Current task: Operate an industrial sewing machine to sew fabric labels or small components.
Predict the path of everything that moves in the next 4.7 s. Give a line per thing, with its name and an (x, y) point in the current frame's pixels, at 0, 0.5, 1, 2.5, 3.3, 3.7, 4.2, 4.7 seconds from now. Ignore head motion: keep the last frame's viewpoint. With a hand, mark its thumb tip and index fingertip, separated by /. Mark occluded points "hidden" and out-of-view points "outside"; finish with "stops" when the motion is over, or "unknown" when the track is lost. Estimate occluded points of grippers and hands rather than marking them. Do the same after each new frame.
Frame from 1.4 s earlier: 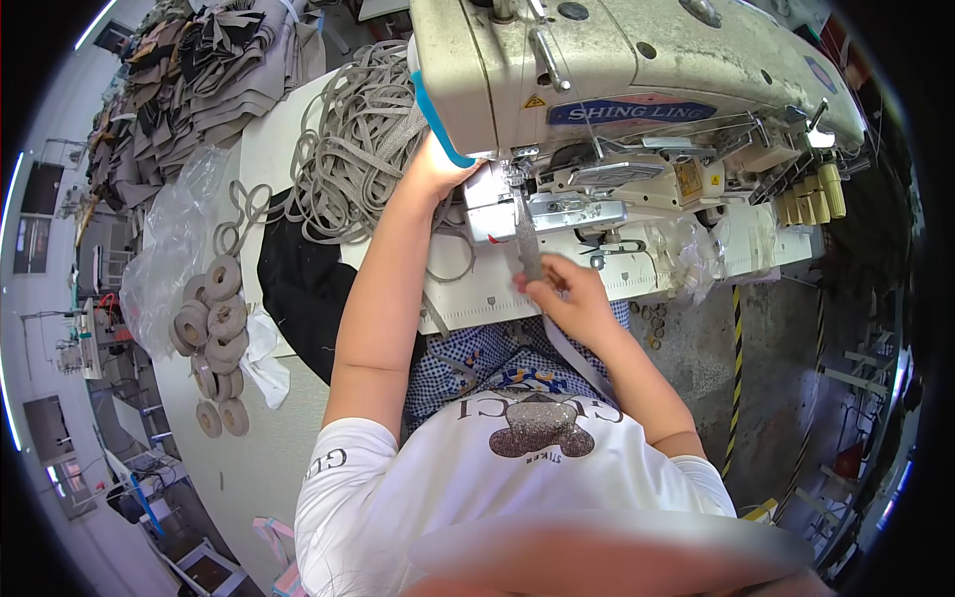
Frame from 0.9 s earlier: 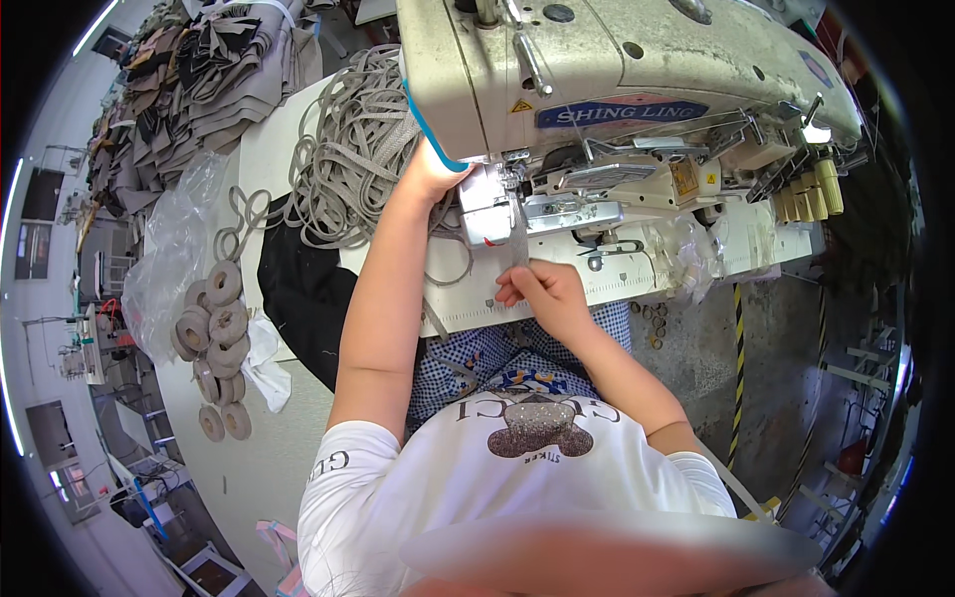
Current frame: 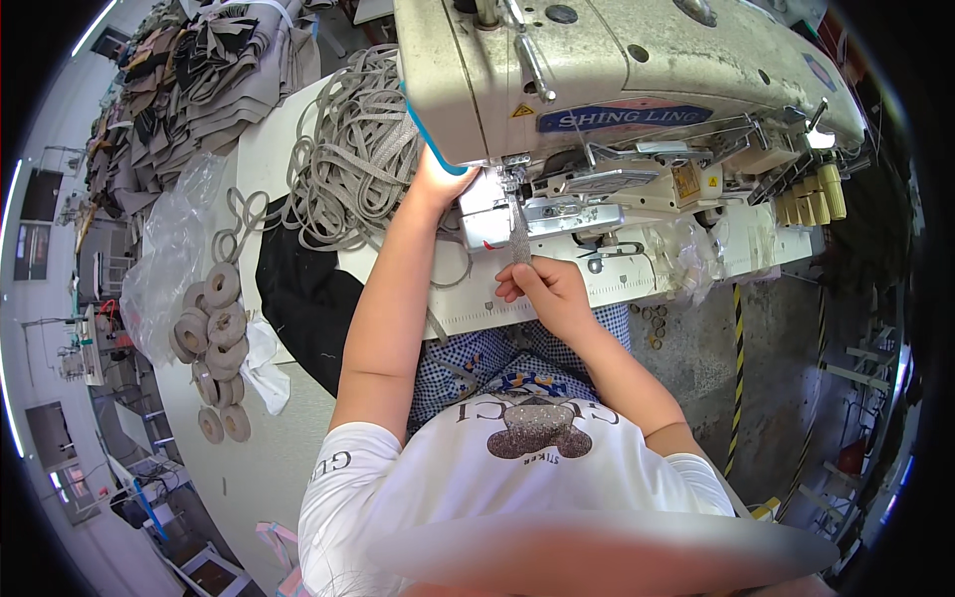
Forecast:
grey fabric strip: (519, 242) (520, 230) (529, 229) (550, 229) (535, 235) stops
left hand: (491, 151)/(480, 125) (496, 139)/(493, 117) (489, 128)/(495, 119) (480, 124)/(485, 134) (508, 113)/(521, 113) stops
right hand: (517, 267)/(503, 278) (521, 251)/(500, 259) (529, 249)/(507, 259) unknown

